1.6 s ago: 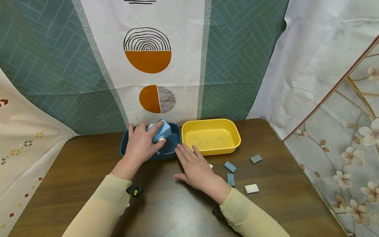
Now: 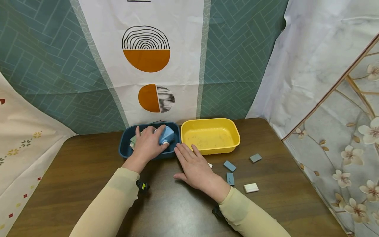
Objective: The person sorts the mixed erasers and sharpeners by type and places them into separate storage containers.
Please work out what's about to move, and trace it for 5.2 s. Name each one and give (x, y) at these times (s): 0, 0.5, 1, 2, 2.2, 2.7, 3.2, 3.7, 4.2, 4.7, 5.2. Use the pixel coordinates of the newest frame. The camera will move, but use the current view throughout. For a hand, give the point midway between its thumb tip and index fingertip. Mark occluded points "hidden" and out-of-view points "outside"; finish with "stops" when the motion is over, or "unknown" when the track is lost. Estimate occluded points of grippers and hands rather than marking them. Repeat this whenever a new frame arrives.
left hand: (165, 135) (165, 136) (164, 137) (160, 138) (161, 139) (162, 143) (164, 143) (165, 143) (175, 145) (183, 149) (184, 152)

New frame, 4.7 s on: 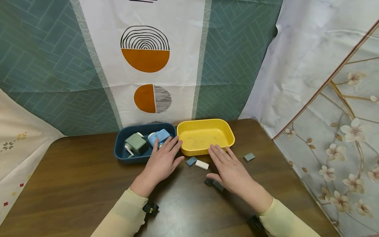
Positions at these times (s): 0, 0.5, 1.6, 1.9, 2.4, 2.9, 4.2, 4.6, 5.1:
right hand: (206, 163) (219, 164) (246, 165) (248, 164) (250, 158) (252, 157) (248, 157) (248, 157) (246, 154)

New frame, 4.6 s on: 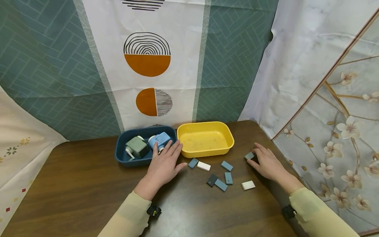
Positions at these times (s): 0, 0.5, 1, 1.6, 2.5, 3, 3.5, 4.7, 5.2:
gray-green eraser: (250, 156) (248, 152) (242, 149) (234, 145) (222, 141) (218, 139) (216, 138) stops
right hand: (249, 157) (247, 154) (241, 150) (233, 145) (221, 142) (218, 140) (215, 139) (212, 139) (212, 140)

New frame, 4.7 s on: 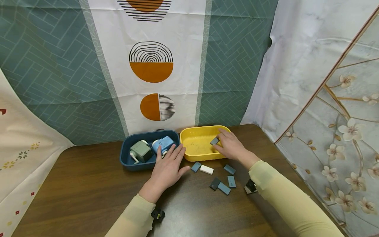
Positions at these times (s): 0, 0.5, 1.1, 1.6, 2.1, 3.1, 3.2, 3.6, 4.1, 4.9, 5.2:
gray-green eraser: (215, 142) (215, 141) (216, 149) stops
right hand: (214, 143) (214, 143) (214, 141) (216, 140) (220, 142) (229, 153) (230, 154) (234, 160) (241, 167) (246, 177) (248, 179)

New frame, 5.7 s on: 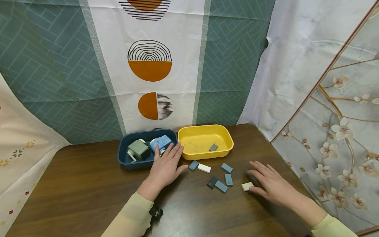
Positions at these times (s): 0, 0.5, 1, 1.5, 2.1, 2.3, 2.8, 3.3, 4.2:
white eraser: (248, 186) (248, 186) (248, 186) (248, 186) (248, 186) (248, 186) (247, 183) (243, 177) (231, 164)
right hand: (247, 181) (248, 183) (248, 184) (248, 186) (249, 188) (249, 188) (248, 185) (245, 179) (234, 166)

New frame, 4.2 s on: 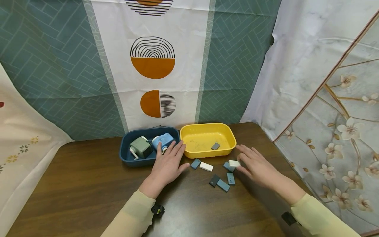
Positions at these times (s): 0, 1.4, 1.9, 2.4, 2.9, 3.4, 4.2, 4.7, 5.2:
white eraser: (235, 163) (222, 147) (219, 143) (217, 139) (215, 139) (213, 138) (213, 138) (212, 139) (210, 144)
right hand: (237, 166) (225, 150) (221, 145) (218, 142) (216, 141) (214, 140) (214, 140) (213, 140) (212, 137)

